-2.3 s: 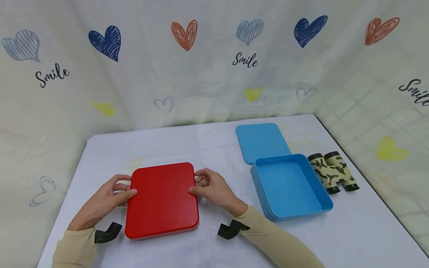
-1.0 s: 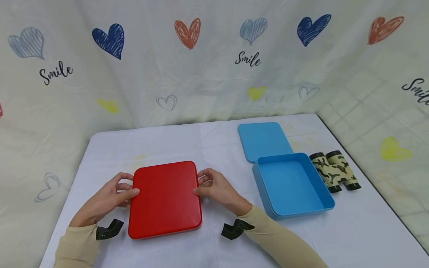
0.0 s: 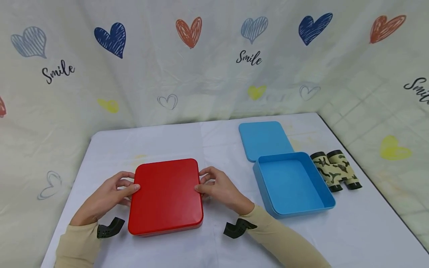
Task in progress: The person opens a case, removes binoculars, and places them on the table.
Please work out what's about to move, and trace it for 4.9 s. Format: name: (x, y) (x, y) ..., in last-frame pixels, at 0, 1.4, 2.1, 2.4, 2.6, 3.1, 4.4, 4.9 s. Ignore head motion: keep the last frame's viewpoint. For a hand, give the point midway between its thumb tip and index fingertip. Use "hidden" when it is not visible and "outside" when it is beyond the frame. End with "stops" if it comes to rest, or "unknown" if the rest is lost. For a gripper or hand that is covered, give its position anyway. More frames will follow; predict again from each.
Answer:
red square lid: (166, 196) (170, 178) (170, 165) (170, 159) (169, 155) (167, 148) (167, 142) (170, 141)
left hand: (143, 182) (144, 166) (144, 154) (145, 148) (144, 144) (143, 136) (147, 133) (150, 135)
right hand: (201, 182) (206, 164) (204, 152) (204, 147) (202, 143) (199, 136) stops

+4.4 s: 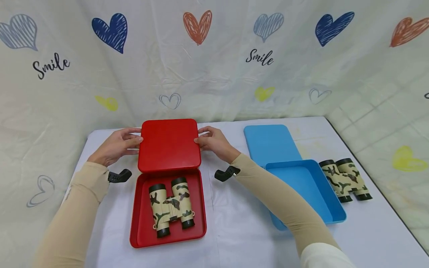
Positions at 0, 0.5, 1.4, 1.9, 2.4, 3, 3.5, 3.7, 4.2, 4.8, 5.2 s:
red square lid: (170, 145) (173, 144) (174, 149) (175, 153) stops
left hand: (148, 134) (151, 136) (154, 143) (155, 147) (155, 150) (152, 153) (145, 160) (143, 163) (143, 177) (142, 188) (142, 192)
right hand: (201, 135) (202, 136) (203, 142) (204, 146) (204, 146) (207, 150) (207, 153) (206, 156) (199, 166) (187, 185) (181, 197)

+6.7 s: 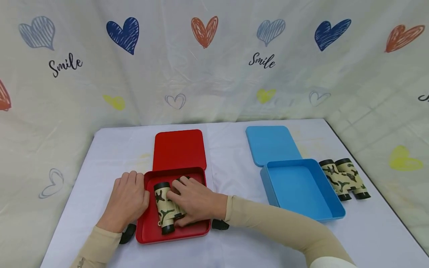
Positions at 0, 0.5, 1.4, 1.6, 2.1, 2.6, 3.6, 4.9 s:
camouflage binoculars: (175, 205) (175, 206) (177, 202) (177, 200) (179, 198) (182, 195) (194, 192) (218, 187)
right hand: (178, 212) (179, 213) (182, 208) (183, 205) (183, 204) (186, 204) (199, 200) (222, 195)

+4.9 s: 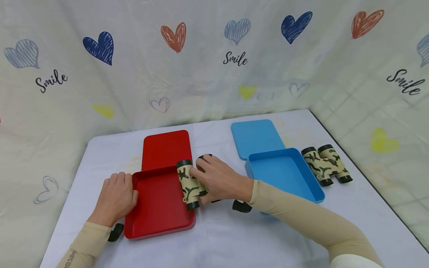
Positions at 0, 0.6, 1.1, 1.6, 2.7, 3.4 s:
camouflage binoculars: (199, 182) (208, 180) (211, 180) (213, 183) (216, 188) (216, 187)
right hand: (201, 189) (209, 187) (214, 186) (215, 190) (217, 194) (217, 194)

